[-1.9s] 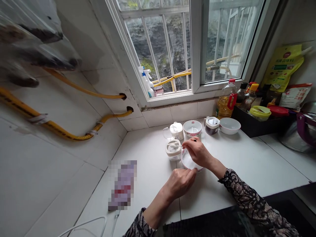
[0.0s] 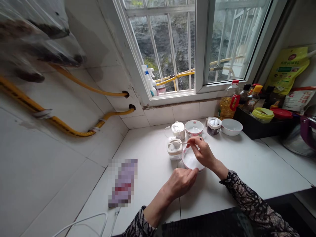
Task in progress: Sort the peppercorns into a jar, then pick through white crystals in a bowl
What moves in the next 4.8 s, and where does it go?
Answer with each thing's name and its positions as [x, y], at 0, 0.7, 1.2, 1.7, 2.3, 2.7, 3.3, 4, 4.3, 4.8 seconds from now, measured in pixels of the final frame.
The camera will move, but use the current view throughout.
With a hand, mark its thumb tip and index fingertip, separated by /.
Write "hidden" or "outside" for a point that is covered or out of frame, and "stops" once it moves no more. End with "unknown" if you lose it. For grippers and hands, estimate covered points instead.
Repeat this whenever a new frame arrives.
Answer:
small clear plastic spoon: [182, 143] [196, 149] [197, 147] [187, 141] [194, 144] [201, 147] stops
right hand: [190, 143]/[187, 145] [199, 144]/[197, 148] [204, 141]/[201, 142] [195, 138]/[193, 139] [201, 140]/[198, 142] [204, 143]/[202, 146] [205, 141]/[203, 145] [205, 142]/[202, 145] [204, 142]/[202, 146] [205, 141]/[203, 142]

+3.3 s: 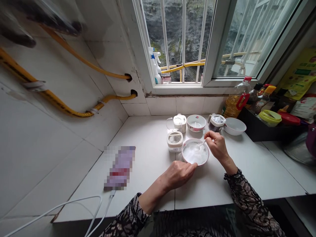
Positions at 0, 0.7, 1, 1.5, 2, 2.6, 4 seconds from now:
small clear plastic spoon: [202, 144] [202, 144] [202, 144] [201, 142] [190, 136] [196, 138] [196, 140]
right hand: [207, 138]/[204, 141] [207, 138]/[204, 141] [206, 139]/[203, 142] [208, 137]/[205, 139] [199, 133]/[197, 133] [203, 135]/[200, 137] [205, 135]/[202, 136]

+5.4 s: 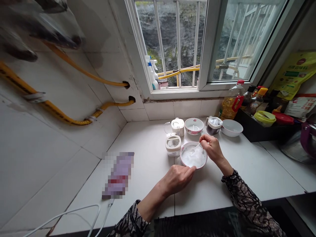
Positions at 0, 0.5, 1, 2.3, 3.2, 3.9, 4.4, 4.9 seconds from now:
small clear plastic spoon: [196, 148] [194, 149] [192, 151] [191, 151] [193, 149] [182, 139] [193, 147] [190, 149]
right hand: [202, 142]/[199, 145] [201, 143]/[198, 145] [196, 146]/[194, 149] [196, 145]/[194, 149] [198, 144]/[196, 147] [191, 140]/[187, 140] [198, 142]/[195, 145] [195, 145]/[192, 148]

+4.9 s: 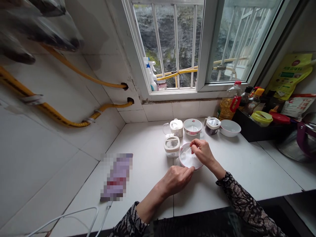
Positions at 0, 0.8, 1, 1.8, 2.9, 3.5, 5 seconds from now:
small clear plastic spoon: [189, 149] [186, 140] [179, 141] [189, 147] [189, 150] [189, 143] [188, 148]
right hand: [193, 146]/[190, 149] [195, 137]/[193, 138] [188, 143]/[183, 143] [194, 144]/[191, 146] [194, 146]/[191, 147] [197, 139]/[195, 140] [194, 145]/[191, 147]

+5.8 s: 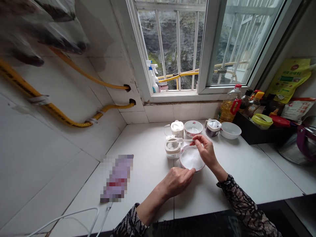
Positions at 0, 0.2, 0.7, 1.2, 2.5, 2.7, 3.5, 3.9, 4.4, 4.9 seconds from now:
small clear plastic spoon: [186, 140] [179, 146] [190, 150] [189, 153] [190, 144] [189, 143] [201, 148] [197, 150] [195, 149] [199, 144]
left hand: [191, 173]/[194, 174] [191, 173]/[193, 174] [191, 173]/[193, 173] [191, 174]/[193, 173] [191, 173]/[193, 174] [194, 180]/[200, 175] [189, 173]/[195, 169] stops
right hand: [194, 140]/[192, 140] [188, 147]/[182, 147] [195, 146]/[192, 149] [194, 148]/[190, 150] [198, 139]/[196, 140] [198, 139]/[196, 140] [207, 143]/[202, 146] [200, 149]/[195, 151] [201, 148]/[195, 149] [206, 144]/[201, 144]

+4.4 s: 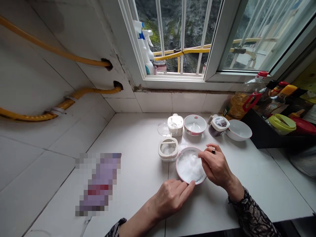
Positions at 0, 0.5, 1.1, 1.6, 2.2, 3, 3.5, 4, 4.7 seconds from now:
small clear plastic spoon: [197, 158] [203, 153] [202, 151] [197, 148] [180, 146] [196, 151] [200, 150] [188, 144] [181, 154]
right hand: [205, 158]/[197, 159] [212, 154]/[206, 154] [212, 146]/[209, 148] [207, 143]/[205, 143] [195, 149]/[187, 148] [202, 146]/[198, 149] [208, 142]/[205, 144] [198, 143]/[194, 142] [191, 150]/[188, 151]

